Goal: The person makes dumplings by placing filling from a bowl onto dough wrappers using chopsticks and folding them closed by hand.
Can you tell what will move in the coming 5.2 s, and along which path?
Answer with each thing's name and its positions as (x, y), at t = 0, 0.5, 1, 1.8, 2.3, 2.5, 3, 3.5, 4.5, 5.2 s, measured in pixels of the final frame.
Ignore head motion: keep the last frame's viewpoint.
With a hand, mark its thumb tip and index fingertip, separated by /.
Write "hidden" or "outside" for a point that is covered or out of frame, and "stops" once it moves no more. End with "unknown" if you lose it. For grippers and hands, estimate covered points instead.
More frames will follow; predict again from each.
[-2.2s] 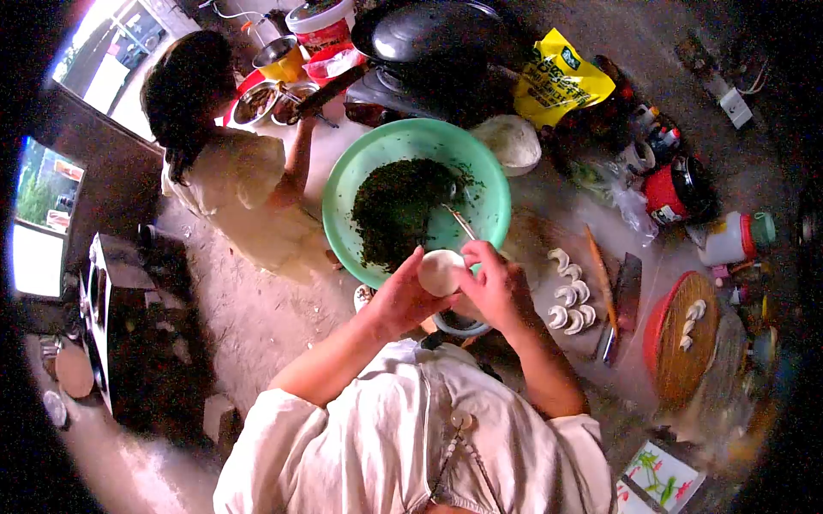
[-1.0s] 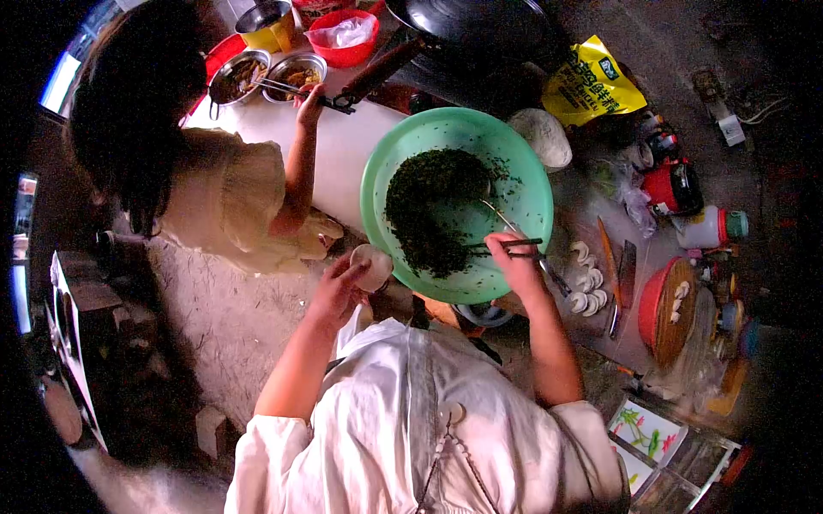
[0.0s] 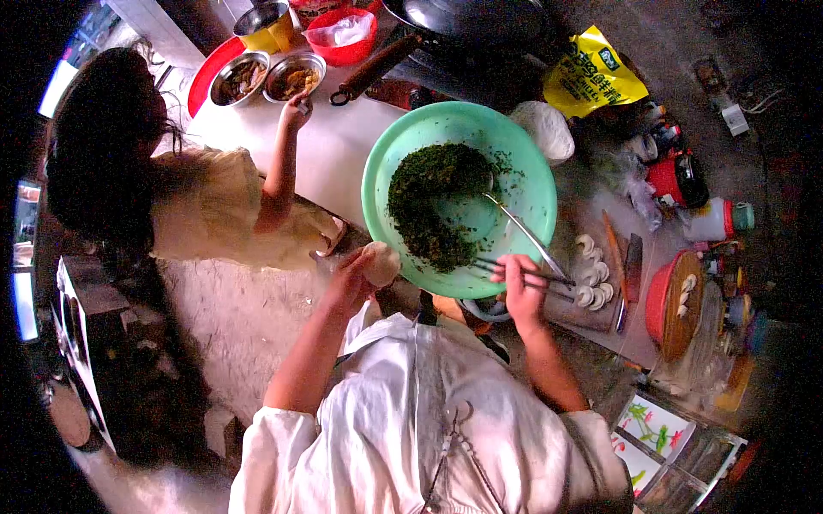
round dough wrapper (dumpling): (379, 263) (381, 267) (381, 263) (381, 262) (404, 256) (435, 252) (459, 238) (451, 243) (454, 259) (453, 260)
pair of dark chopsticks: (521, 274) (491, 251) (505, 242) (504, 241) (526, 246) (534, 254) (510, 323) (546, 260) (539, 256) (540, 266)
left hand: (369, 250)/(382, 246) (368, 253)/(381, 249) (370, 247)/(380, 246) (370, 252)/(382, 246) (398, 261)/(405, 242) (434, 253)/(441, 236) (452, 238)/(464, 225) (424, 208)/(461, 220) (422, 216)/(468, 239) (425, 221)/(467, 242)
right hand: (514, 252)/(502, 255) (495, 235)/(484, 242) (513, 226)/(501, 235) (512, 223)/(501, 234) (545, 229)/(531, 237) (554, 242)/(537, 247) (496, 329)/(501, 309) (593, 249)/(579, 251) (584, 246)/(572, 251) (575, 249)/(564, 256)

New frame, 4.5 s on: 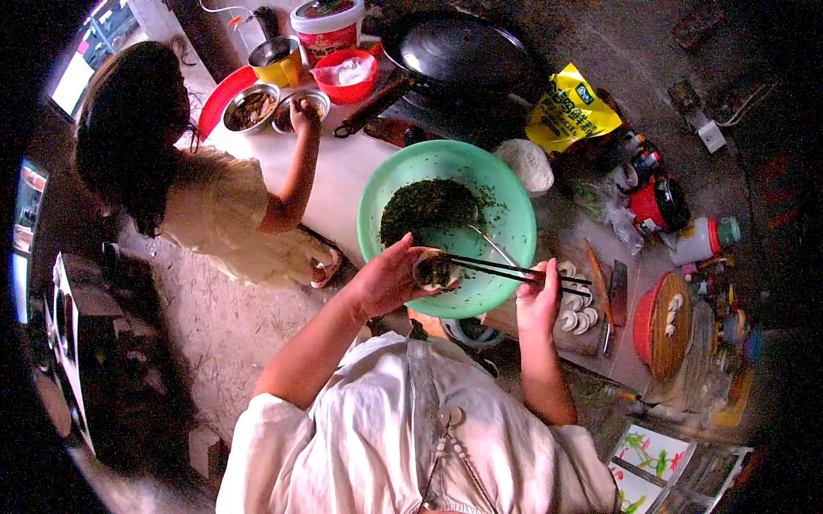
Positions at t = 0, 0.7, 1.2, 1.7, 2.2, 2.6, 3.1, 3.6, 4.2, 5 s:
round dough wrapper (dumpling): (435, 271) (434, 272) (432, 274) (432, 274) (420, 271) (423, 273) (404, 260) (474, 285) (487, 272) (496, 280)
pair of dark chopsticks: (514, 272) (515, 281) (512, 276) (513, 282) (515, 271) (504, 279) (466, 290) (464, 246) stops
left hand: (408, 233)/(448, 255) (410, 236)/(446, 256) (407, 236)/(444, 254) (410, 240)/(447, 257) (396, 236)/(435, 257) (400, 240)/(439, 260) (383, 242)/(413, 245) (454, 260)/(484, 271) (476, 272)/(486, 252) (485, 281)/(488, 255)
right hand: (556, 261)/(544, 267) (547, 264)/(537, 271) (549, 265)/(540, 272) (539, 266)/(529, 273) (557, 264)/(545, 268) (528, 264)/(517, 270) (472, 306)/(463, 290) (483, 308)/(493, 300) (523, 277)/(518, 267) (507, 293)/(528, 264)

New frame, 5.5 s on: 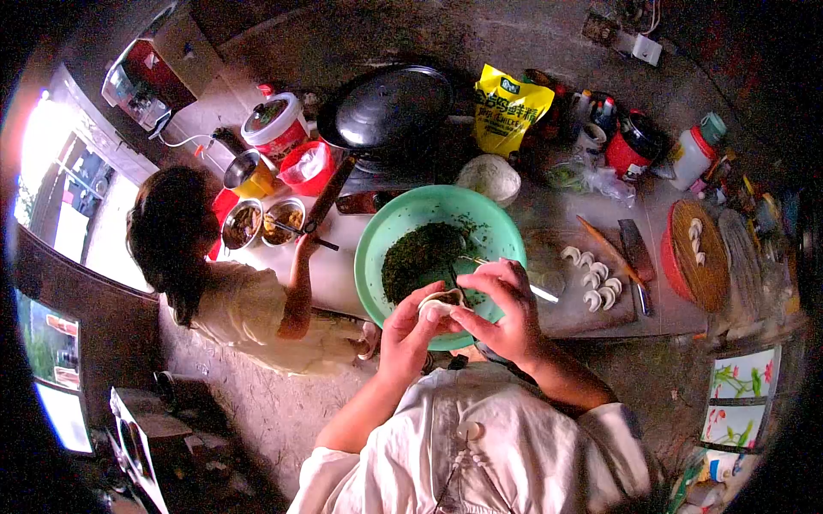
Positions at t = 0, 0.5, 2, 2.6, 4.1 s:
round dough wrapper (dumpling): (441, 305) (442, 305) (450, 339) (456, 334) (442, 330)
left hand: (435, 310)/(439, 287) (437, 311)/(441, 287) (459, 350)/(450, 293) (462, 346)/(467, 323) (440, 336)/(445, 336)
right hand: (458, 309)/(466, 282) (458, 308)/(460, 298) (461, 331)/(462, 326) (456, 337)/(459, 328) (448, 330)/(463, 323)

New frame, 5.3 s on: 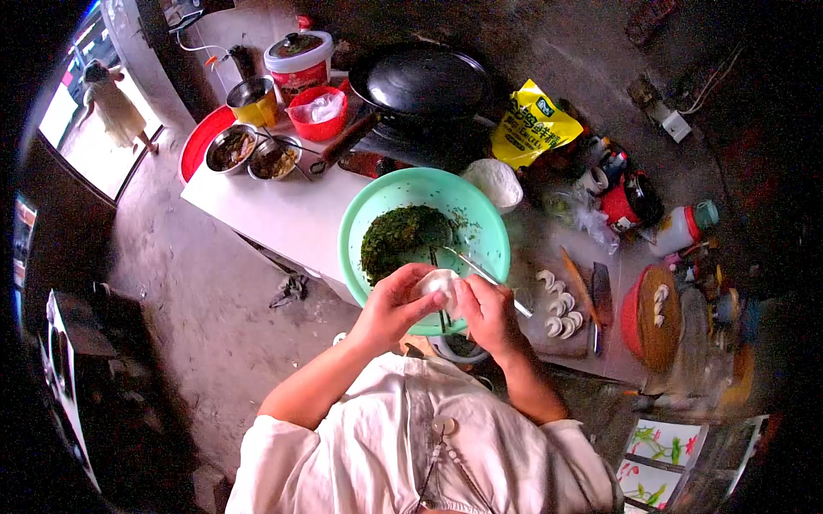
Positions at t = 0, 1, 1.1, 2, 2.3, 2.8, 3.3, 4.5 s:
round dough wrapper (dumpling): (440, 290) (453, 280) (451, 281) (455, 299) (456, 308) (471, 302) hidden (530, 266)
round dough wrapper (dumpling): hidden hidden hidden hidden hidden hidden (577, 296) (519, 300)
left hand: (442, 299)/(440, 275) (455, 287)/(453, 264) (456, 286)/(455, 267) (459, 291)/(460, 281) (462, 296)/(464, 292) (484, 301)/(488, 294) (527, 273)/(547, 291) (531, 335)/(529, 342)
right hand: (458, 288)/(463, 293) (489, 277)/(486, 289) (483, 278)/(481, 288) (481, 287)/(488, 294) (479, 295)/(485, 300) (481, 305)/(500, 294) (545, 323)/(551, 306) (533, 298)/(533, 291)

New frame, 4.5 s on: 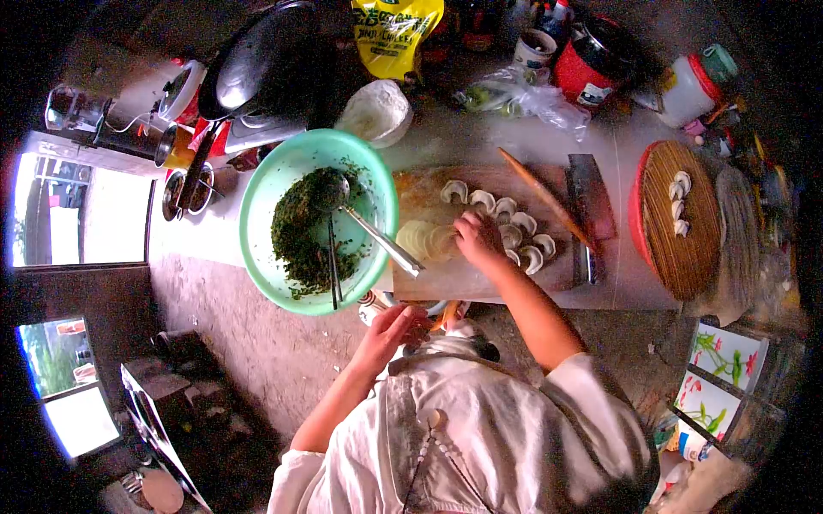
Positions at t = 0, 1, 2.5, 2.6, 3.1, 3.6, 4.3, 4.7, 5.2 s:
pair of dark chopsticks: (334, 262) (334, 262) (364, 260) (363, 260) (349, 253) (352, 249) (300, 332) (313, 285) (343, 270)
round dough wrapper (dumpling): (444, 242) (280, 333) (270, 306) (270, 306) (271, 307) (261, 295) (289, 262) (270, 278) (259, 293)
left hand: (406, 309)/(421, 312) (265, 323)/(278, 316) (255, 297)/(270, 295) (255, 297)/(269, 295) (258, 303)/(267, 294) (253, 299)/(257, 284) (279, 273)/(282, 255) (235, 262)/(263, 263) (222, 273)/(256, 275)
right hand: (460, 236)/(457, 226) (320, 259)/(315, 253) (339, 258)/(344, 257) (339, 257)/(342, 257) (328, 250)/(332, 249) (332, 245)/(335, 248) (267, 333)/(261, 330) (297, 304)/(297, 301) (338, 260)/(332, 267)

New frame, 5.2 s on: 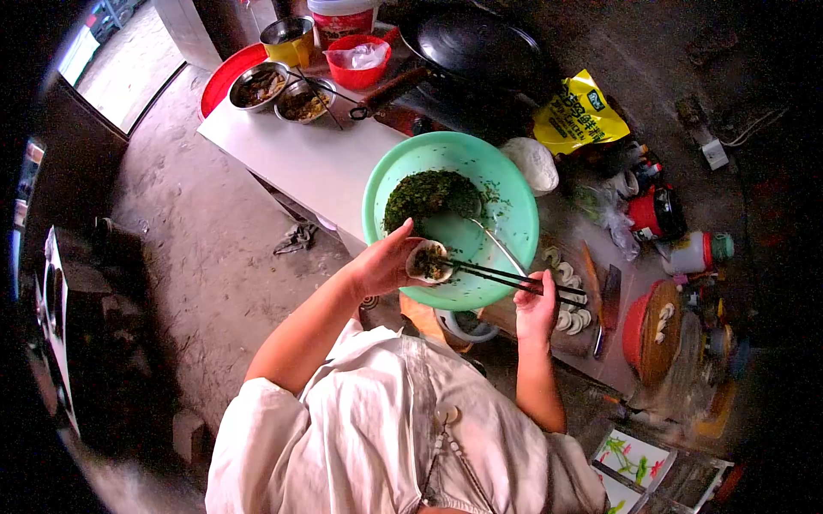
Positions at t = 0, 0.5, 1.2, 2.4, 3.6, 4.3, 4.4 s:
pair of dark chopsticks: (508, 279) (505, 282) (488, 268) (528, 279) (508, 267) (482, 283) (469, 275)
round dough wrapper (dumpling): (430, 262) (425, 263) (384, 256) (421, 252) (427, 259) (410, 243) (415, 244)
left hand: (411, 219)/(445, 244) (408, 222)/(442, 250) (361, 225)/(394, 242) (397, 214)/(436, 236) (409, 219)/(445, 248) (376, 204)/(423, 225) (381, 203)/(426, 225)
right hand: (550, 273)/(537, 275) (542, 272)/(528, 274) (508, 254)/(496, 262) (584, 279)/(569, 278) (543, 257)/(530, 263) (480, 274)/(484, 270) (465, 292)/(467, 280)

